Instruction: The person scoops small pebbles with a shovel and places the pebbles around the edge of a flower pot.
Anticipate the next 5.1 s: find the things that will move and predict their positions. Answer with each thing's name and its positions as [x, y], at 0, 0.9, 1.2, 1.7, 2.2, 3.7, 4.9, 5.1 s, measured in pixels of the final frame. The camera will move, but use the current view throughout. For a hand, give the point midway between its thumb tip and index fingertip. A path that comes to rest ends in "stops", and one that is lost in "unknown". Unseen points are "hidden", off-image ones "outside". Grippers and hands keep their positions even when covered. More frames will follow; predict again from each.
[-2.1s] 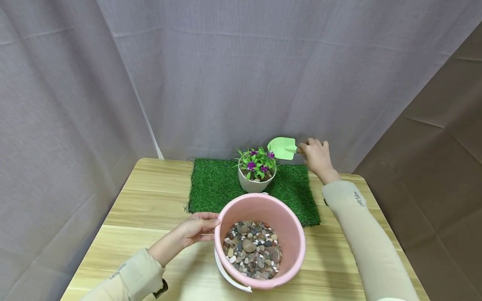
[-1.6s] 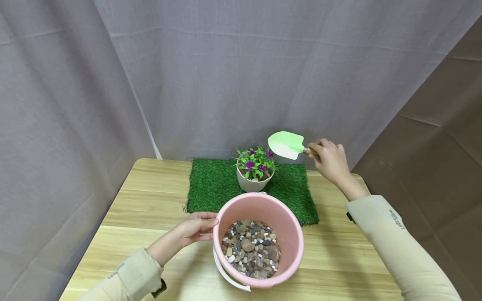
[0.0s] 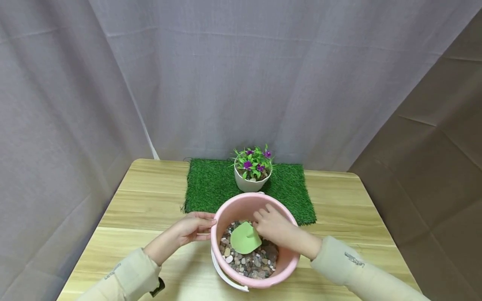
green shovel with wooden handle: [248, 237] [245, 238] [246, 240] [246, 248] [246, 252] [264, 193] [268, 187] [265, 187]
scoop of small pebbles: hidden hidden hidden hidden [236, 265] [245, 194] [250, 185] [248, 185]
right hand: [266, 226] [263, 225] [263, 226] [260, 233] [264, 239] [287, 191] stops

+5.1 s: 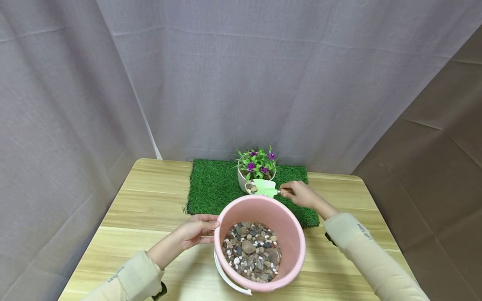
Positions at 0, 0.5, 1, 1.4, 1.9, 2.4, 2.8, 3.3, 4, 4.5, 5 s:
green shovel with wooden handle: [268, 189] [259, 187] [258, 183] [260, 182] [258, 180] [258, 178] [264, 180] [260, 213] [266, 246] [265, 250] [259, 249]
scoop of small pebbles: [251, 186] [243, 183] [243, 178] [249, 174] hidden hidden hidden hidden hidden hidden hidden
right hand: [289, 194] [280, 192] [277, 188] [278, 187] [275, 185] [277, 183] [284, 186] [289, 214] [283, 234] [283, 240] unknown

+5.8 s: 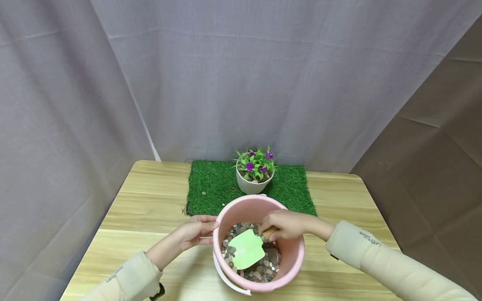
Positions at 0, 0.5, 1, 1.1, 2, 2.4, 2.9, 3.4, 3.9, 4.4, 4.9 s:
green shovel with wooden handle: [250, 247] [252, 232] [259, 213] [261, 208] [260, 187] [266, 186] [270, 190] [267, 189] [265, 186] [263, 181] [261, 179]
scoop of small pebbles: [230, 254] [229, 237] [237, 211] [240, 206] [242, 180] [249, 179] [254, 183] [251, 182] hidden hidden hidden
right hand: [273, 238] [275, 224] [284, 209] [286, 205] [282, 188] [287, 189] [290, 194] [285, 193] [282, 190] [280, 184] [279, 180]

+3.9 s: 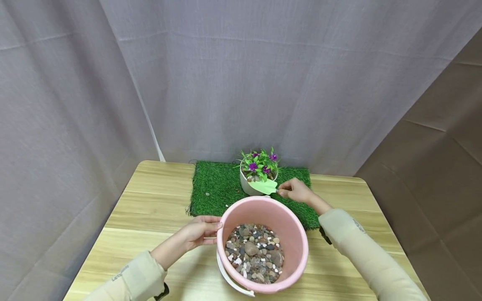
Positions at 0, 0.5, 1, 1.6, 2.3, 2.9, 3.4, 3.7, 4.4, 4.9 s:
green shovel with wooden handle: [268, 187] [267, 182] [264, 180] [264, 180] [265, 197] [270, 227] [273, 230] [269, 234] [266, 252] [255, 246]
scoop of small pebbles: hidden hidden hidden hidden hidden hidden hidden hidden [256, 262] [243, 252]
right hand: [286, 191] [284, 185] [283, 181] [283, 182] [293, 200] [293, 219] [285, 215] [281, 219] [284, 244] [276, 236]

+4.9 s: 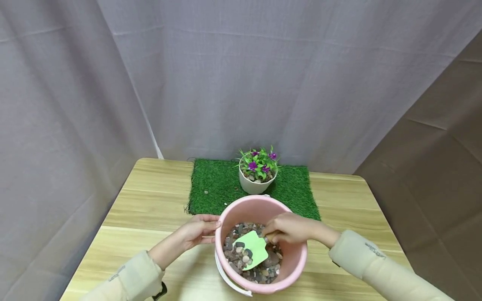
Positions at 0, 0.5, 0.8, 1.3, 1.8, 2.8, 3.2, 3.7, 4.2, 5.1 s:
green shovel with wooden handle: [255, 247] [263, 223] [266, 217] [270, 208] [291, 186] [304, 160] [297, 160] [280, 160] [275, 155] [276, 150]
scoop of small pebbles: [242, 253] [247, 226] [250, 221] [255, 210] [276, 183] [292, 156] [285, 155] hidden hidden hidden
right hand: [275, 237] [286, 217] [289, 211] [295, 206] [313, 187] [324, 165] [315, 164] [296, 164] [288, 159] [294, 151]

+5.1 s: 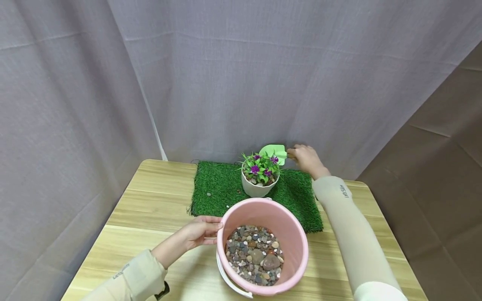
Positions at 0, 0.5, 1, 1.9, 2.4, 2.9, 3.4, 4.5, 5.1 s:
green shovel with wooden handle: [278, 154] [297, 158] [304, 169] [259, 260] [255, 256] [261, 241] [280, 209] [302, 176] [297, 164]
scoop of small pebbles: hidden hidden hidden hidden [239, 267] [240, 251] [259, 211] [285, 169] hidden
right hand: [296, 155] [317, 159] [324, 175] [282, 251] [279, 247] [287, 233] [305, 209] [323, 181] [316, 166]

